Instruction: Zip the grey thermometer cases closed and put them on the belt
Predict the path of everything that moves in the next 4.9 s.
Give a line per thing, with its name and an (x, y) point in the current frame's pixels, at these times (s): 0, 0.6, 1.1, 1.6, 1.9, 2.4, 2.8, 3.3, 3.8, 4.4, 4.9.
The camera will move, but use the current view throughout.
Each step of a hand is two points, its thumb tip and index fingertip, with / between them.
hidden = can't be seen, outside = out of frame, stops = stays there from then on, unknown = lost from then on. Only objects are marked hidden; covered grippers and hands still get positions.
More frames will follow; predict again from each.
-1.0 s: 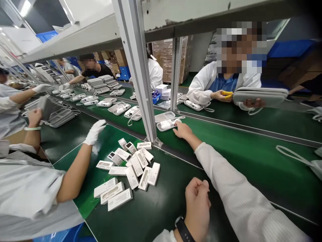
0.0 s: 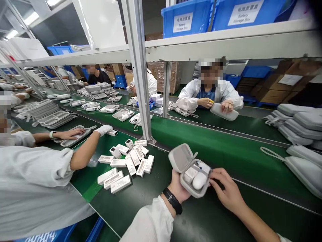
grey zip thermometer case: (191, 172) (201, 179) (201, 172) (191, 167) (198, 175) (217, 205) (249, 229) (262, 202) (244, 147) outside outside
grey zip thermometer case: hidden hidden (163, 130) (163, 130) (163, 130) (163, 130) (163, 130) (163, 130) (163, 130) (206, 128) (241, 178)
left hand: (184, 159)/(198, 161) (192, 167)/(189, 162) (197, 167)/(189, 161) (189, 161)/(183, 157) (195, 166)/(190, 162) (208, 191)/(211, 180) (220, 208)/(230, 204) (212, 182)/(208, 171) (218, 191)/(214, 186) (199, 170)/(194, 166) (202, 171)/(189, 158)
right hand: (212, 179)/(209, 176) (211, 195)/(201, 192) (204, 181)/(198, 183) (205, 186)/(203, 191) (217, 182)/(217, 191) (225, 185)/(226, 195) (238, 177)/(247, 190) (230, 175)/(214, 176) (229, 146)/(237, 143) (195, 139)/(195, 140) (204, 184)/(204, 169)

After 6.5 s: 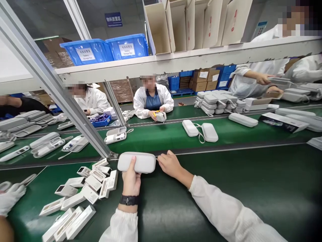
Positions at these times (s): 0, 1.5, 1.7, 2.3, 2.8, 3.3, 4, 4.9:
grey zip thermometer case: (137, 163) (159, 170) (161, 165) (167, 195) (161, 150) (216, 133) stops
grey zip thermometer case: (116, 136) (116, 136) (116, 136) (116, 136) (116, 136) (148, 132) (140, 151) (143, 163)
left hand: (135, 158)/(130, 156) (161, 179)/(160, 171) (158, 170)/(159, 168) (169, 215)/(174, 207) (151, 161)/(149, 160) (161, 167)/(160, 167) (136, 160)/(147, 159) (146, 162)/(139, 157)
right hand: (159, 161)/(160, 164) (167, 169)/(171, 173) (166, 175)/(170, 177) (170, 181)/(175, 185) (167, 147)/(167, 142) (157, 138)/(157, 135) (156, 150)/(156, 152) (155, 172)/(154, 179)

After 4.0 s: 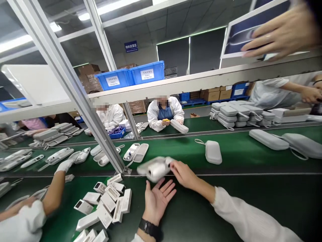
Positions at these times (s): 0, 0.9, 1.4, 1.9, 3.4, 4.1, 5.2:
grey zip thermometer case: (156, 168) (163, 187) (169, 201) outside (254, 158) stops
grey zip thermometer case: (136, 152) (136, 152) (136, 152) (136, 152) (139, 152) (159, 188) (174, 209)
left hand: (152, 178)/(163, 177) (163, 183)/(155, 175) (171, 190)/(167, 183) outside/(193, 231) (151, 178)/(154, 179) (162, 181)/(161, 177) (173, 210)/(173, 194)
right hand: (173, 169)/(172, 169) (173, 195)/(172, 205) (184, 191)/(184, 195) (190, 211)/(187, 217) (144, 156)/(144, 157) (178, 190)/(183, 197) (184, 189)/(183, 192)

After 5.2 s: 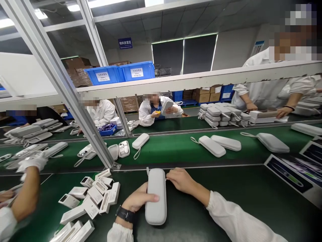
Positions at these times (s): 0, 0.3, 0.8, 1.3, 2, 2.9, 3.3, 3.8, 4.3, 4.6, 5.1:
grey zip thermometer case: (156, 196) (158, 192) (157, 194) (159, 189) (162, 187) (174, 229) (167, 167) (196, 151) stops
grey zip thermometer case: hidden hidden hidden (131, 146) (131, 146) (131, 146) (131, 146) (131, 146) (135, 146) (144, 155) (165, 173)
left hand: (157, 198)/(158, 185) (159, 194)/(160, 183) (159, 196)/(160, 184) (160, 192)/(160, 182) (160, 181)/(158, 179) (176, 241)/(177, 224) (161, 172)/(163, 172) (159, 173)/(159, 176) (155, 172)/(156, 176) (145, 174)/(147, 171) (152, 173)/(155, 171)
right hand: (168, 180)/(168, 183) (171, 181)/(173, 186) (173, 180)/(175, 183) (171, 193)/(173, 195) (172, 188)/(174, 192) (180, 204)/(183, 207) (173, 167)/(172, 164) (168, 155)/(169, 153) (144, 151)/(147, 153) (154, 154)/(155, 160) (175, 168)/(182, 170)

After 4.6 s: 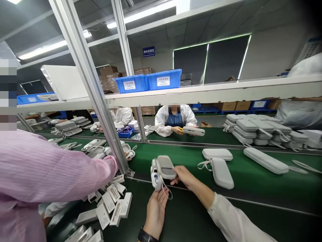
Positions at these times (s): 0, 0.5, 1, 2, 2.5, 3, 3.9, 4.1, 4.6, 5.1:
grey zip thermometer case: (163, 171) (197, 215) (174, 222) (179, 223) outside outside outside outside outside (204, 211)
left hand: (159, 189)/(162, 186) (170, 194)/(173, 191) (168, 203)/(167, 190) (170, 204)/(173, 187) (186, 223)/(196, 214) (170, 195)/(178, 189) (188, 206)/(184, 198) (184, 201)/(180, 196) outside (181, 201)/(176, 189)
right hand: (171, 167)/(172, 174) (199, 194)/(209, 200) (186, 216)/(191, 224) (189, 208)/(190, 213) (197, 207)/(202, 210) (199, 222)/(206, 229) (199, 208)/(202, 215) (197, 217)/(201, 224) (203, 231)/(208, 238) (193, 214)/(184, 192)

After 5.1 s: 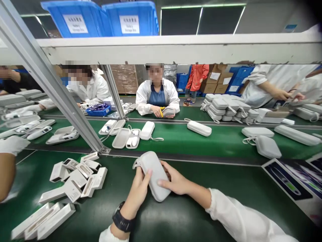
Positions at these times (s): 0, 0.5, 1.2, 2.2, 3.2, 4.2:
grey zip thermometer case: (155, 175) outside stops
grey zip thermometer case: (126, 138) (126, 138) (126, 151) (124, 170) (141, 178) (157, 177)
left hand: (151, 170)/(149, 160) (154, 172)/(154, 169) (128, 162)/(135, 157) (127, 163)/(125, 157) (143, 169)/(142, 165) (156, 176)/(152, 166)
right hand: (160, 178)/(156, 162) (165, 141)/(167, 139) (148, 155)/(150, 158) (145, 182)/(141, 180) (162, 172)/(158, 175) (160, 168)/(158, 161)

